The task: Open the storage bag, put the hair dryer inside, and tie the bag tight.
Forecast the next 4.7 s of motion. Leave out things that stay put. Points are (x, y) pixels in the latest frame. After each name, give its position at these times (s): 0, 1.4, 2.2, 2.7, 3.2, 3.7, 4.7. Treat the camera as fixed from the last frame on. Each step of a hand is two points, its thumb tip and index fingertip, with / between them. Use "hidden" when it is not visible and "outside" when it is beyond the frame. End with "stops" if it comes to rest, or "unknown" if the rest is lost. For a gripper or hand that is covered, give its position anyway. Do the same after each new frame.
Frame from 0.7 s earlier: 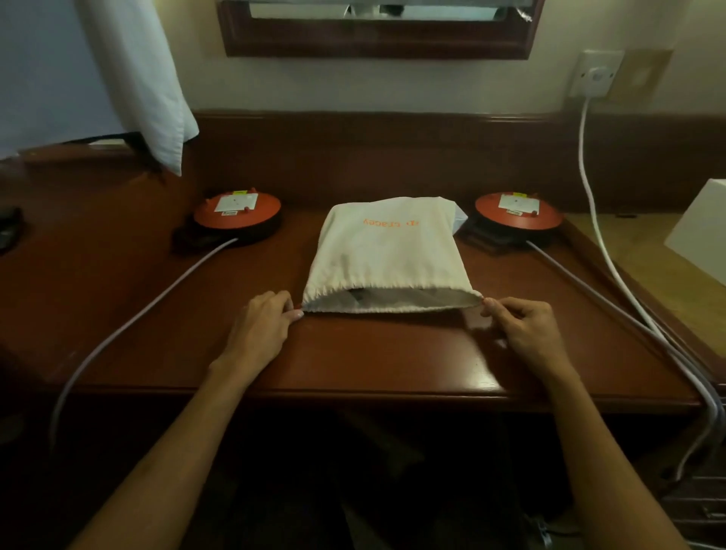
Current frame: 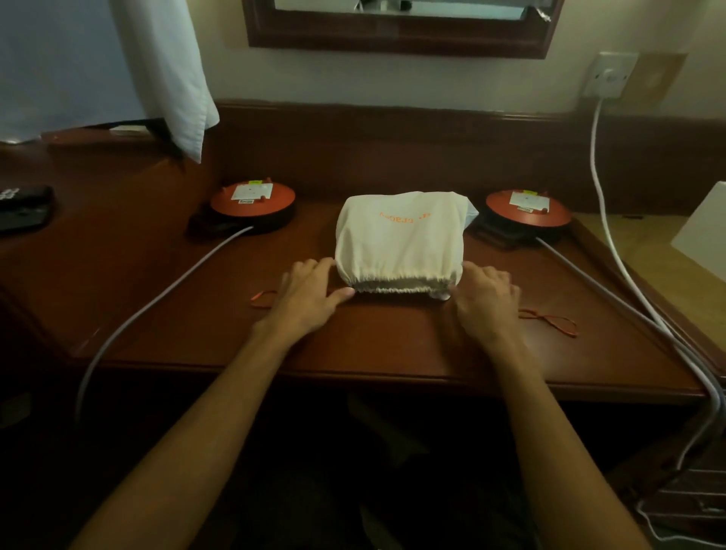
left hand: (348, 287)/(335, 267) (367, 289)/(358, 297) (336, 282)/(330, 286) (367, 281)/(364, 283) (348, 280)/(350, 292) (311, 280)/(313, 295) (328, 293)/(314, 306)
right hand: (453, 287)/(464, 270) (411, 283)/(418, 301) (455, 272)/(452, 280) (417, 279)/(417, 280) (413, 285)/(413, 293) (434, 284)/(435, 296) (458, 291)/(461, 300)

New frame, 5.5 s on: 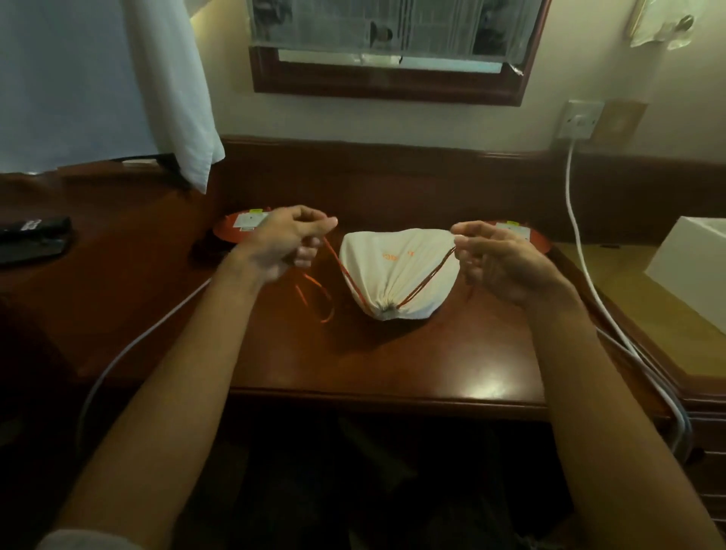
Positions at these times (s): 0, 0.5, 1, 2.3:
white cloth bag with orange drawstrings: (398, 271) (401, 254) (398, 277) (375, 250)
left hand: (336, 224)/(328, 224) (365, 142)/(359, 141) (399, 219)/(389, 204) (362, 238)/(349, 220)
right hand: (455, 243)/(450, 233) (470, 143)/(464, 141) (409, 231)/(418, 219) (391, 242)/(403, 227)

